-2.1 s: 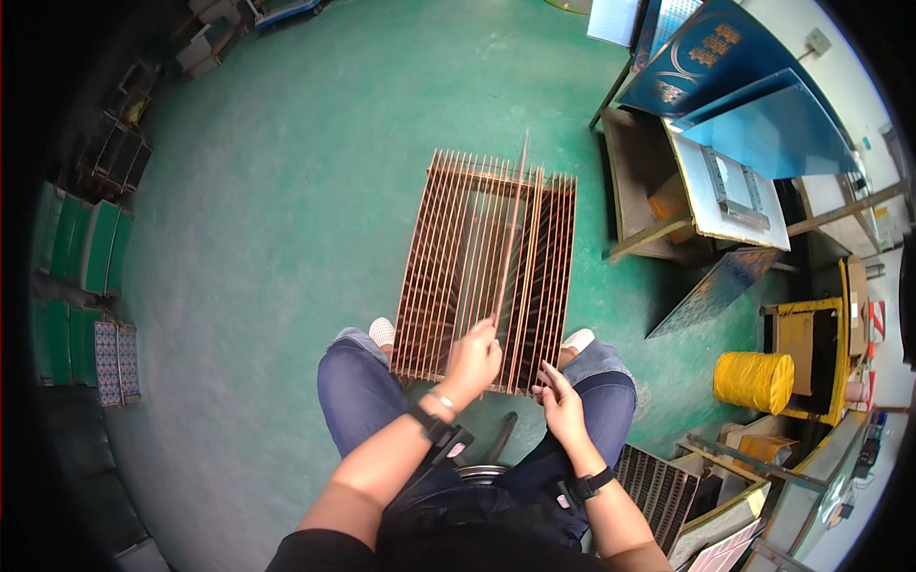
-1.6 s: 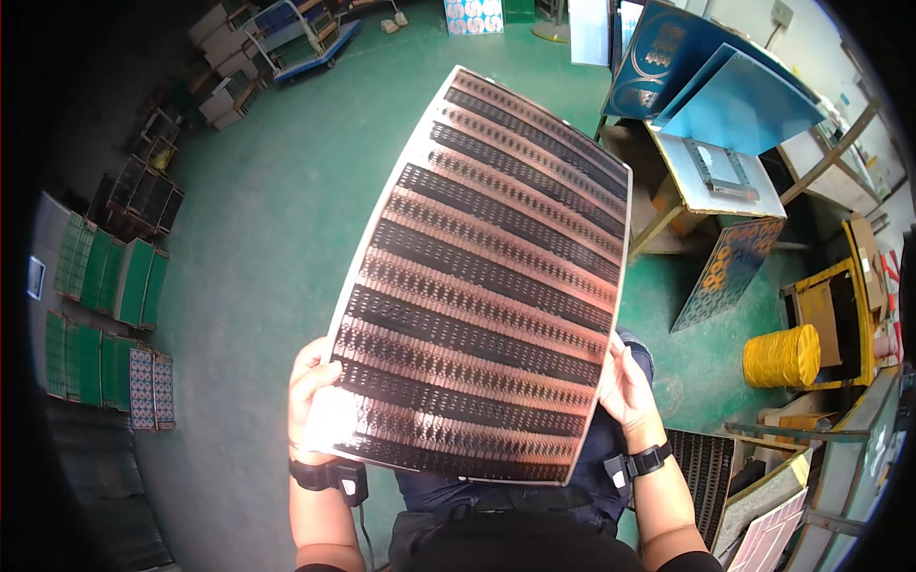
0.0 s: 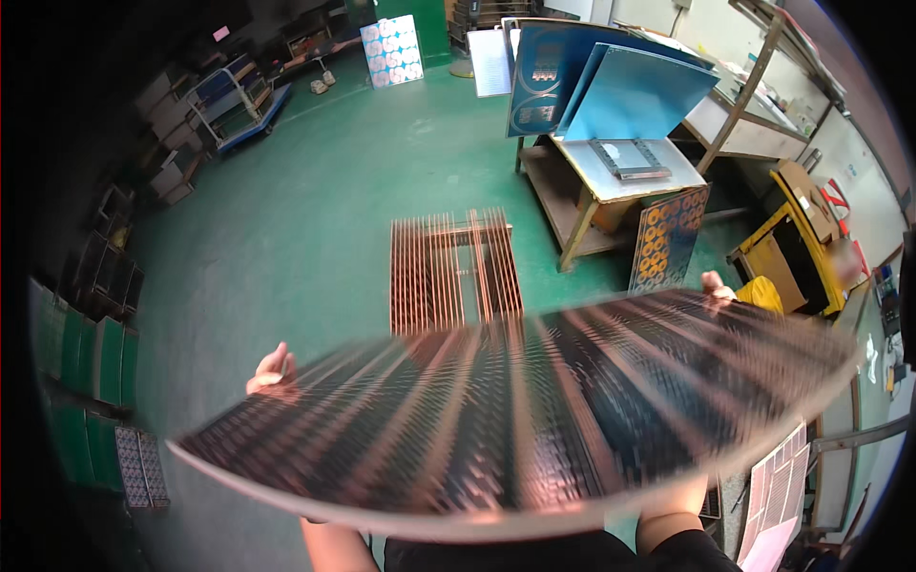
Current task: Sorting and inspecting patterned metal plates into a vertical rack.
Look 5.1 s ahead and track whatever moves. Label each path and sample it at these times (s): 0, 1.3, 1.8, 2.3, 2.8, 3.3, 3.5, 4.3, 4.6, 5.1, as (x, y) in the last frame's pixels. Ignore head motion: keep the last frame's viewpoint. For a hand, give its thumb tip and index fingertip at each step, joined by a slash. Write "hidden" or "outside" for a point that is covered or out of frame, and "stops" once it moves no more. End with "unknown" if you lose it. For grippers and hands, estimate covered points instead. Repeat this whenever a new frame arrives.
copper and black patterned metal plate: (522, 408) (511, 281) (495, 275) (497, 284) (581, 197) (497, 262) (488, 283) (479, 291) hidden hidden
copper and black patterned metal plate: hidden hidden hidden hidden hidden hidden hidden (459, 300) (449, 275) (404, 301)
left hand: (271, 390)/(275, 377) (351, 390)/(349, 352) (298, 395)/(289, 372) (297, 397)/(297, 378) (455, 357)/(468, 347) (443, 372)/(453, 367) (445, 365)/(453, 361) (476, 369)/(471, 365) (459, 349)/(457, 351) (287, 388)/(296, 365)
right hand: (692, 302)/(699, 280) (710, 353)/(697, 331) (673, 374)/(675, 330) (653, 373)/(661, 322) (532, 359)/(534, 336) (508, 333)/(515, 306) (502, 332)/(502, 310) (494, 371)/(485, 353) (511, 375)/(502, 357) (531, 335)/(516, 313)

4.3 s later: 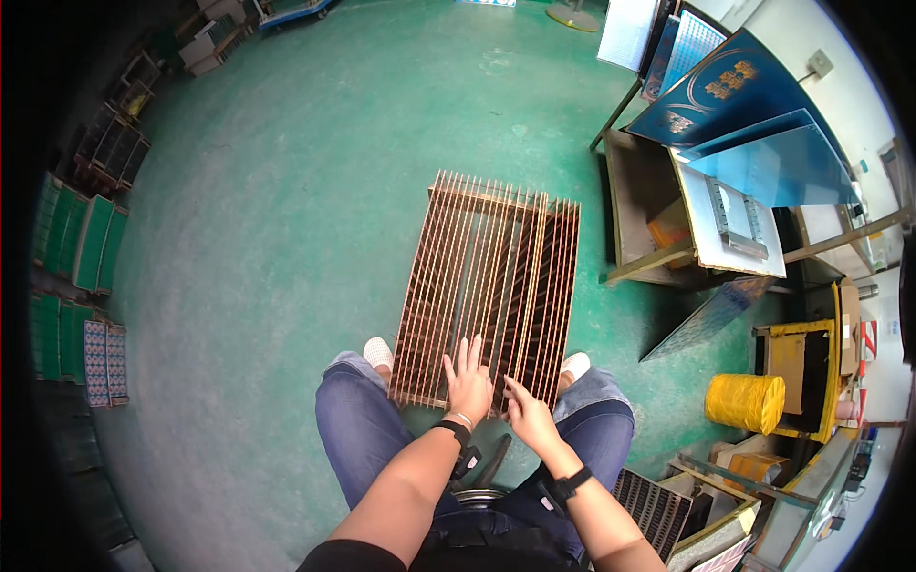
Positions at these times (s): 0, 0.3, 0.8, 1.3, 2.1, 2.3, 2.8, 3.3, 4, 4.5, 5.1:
copper and black patterned metal plate: (495, 293) (502, 280) (446, 339) (537, 300) (531, 413) (528, 404) (512, 438) (496, 400) (528, 291) (530, 301) (591, 244)
left hand: (488, 381)/(484, 374) (486, 382)/(482, 381) (264, 461)/(276, 422) (334, 443)/(368, 413) (256, 413)/(279, 396) (225, 424)/(241, 405) (232, 373)/(258, 349) (280, 423)/(307, 388) (322, 447)/(330, 405) (323, 452)/(336, 407) (338, 448)/(363, 436)
right hand: (511, 401)/(508, 376) (529, 418)/(527, 393) (588, 431)/(575, 383) (601, 482)/(615, 428) (726, 500)/(706, 462) (695, 489)/(697, 468) (745, 441)/(751, 414) (700, 463)/(679, 446) (659, 479)/(647, 450) (623, 481)/(618, 463) (660, 466)/(648, 440)

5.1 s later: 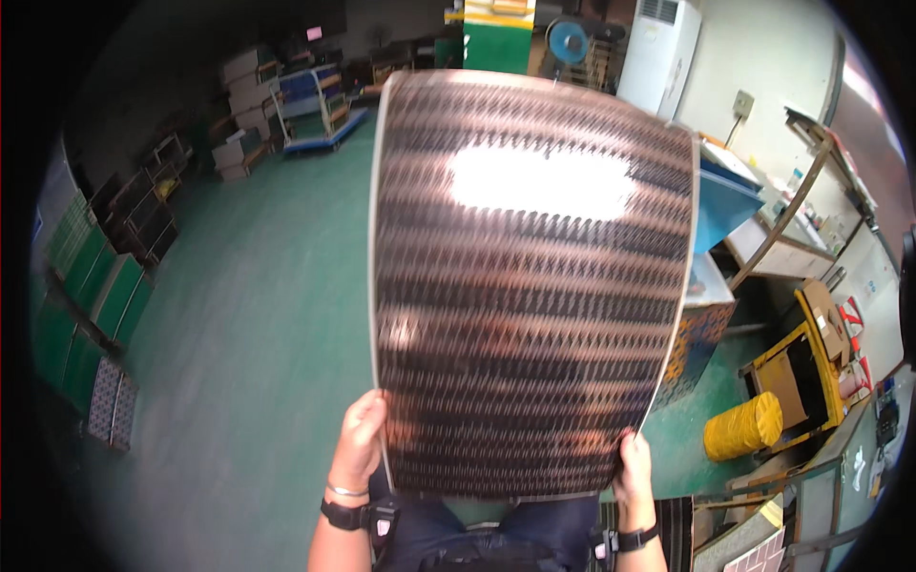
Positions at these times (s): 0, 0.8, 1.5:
copper and black patterned metal plate: (527, 286) (547, 351) (547, 331)
left hand: (379, 401)/(395, 399) (418, 396)/(433, 416) (445, 440)/(451, 444)
right hand: (625, 434)/(612, 423) (626, 433)/(624, 408) (567, 408)/(573, 386)

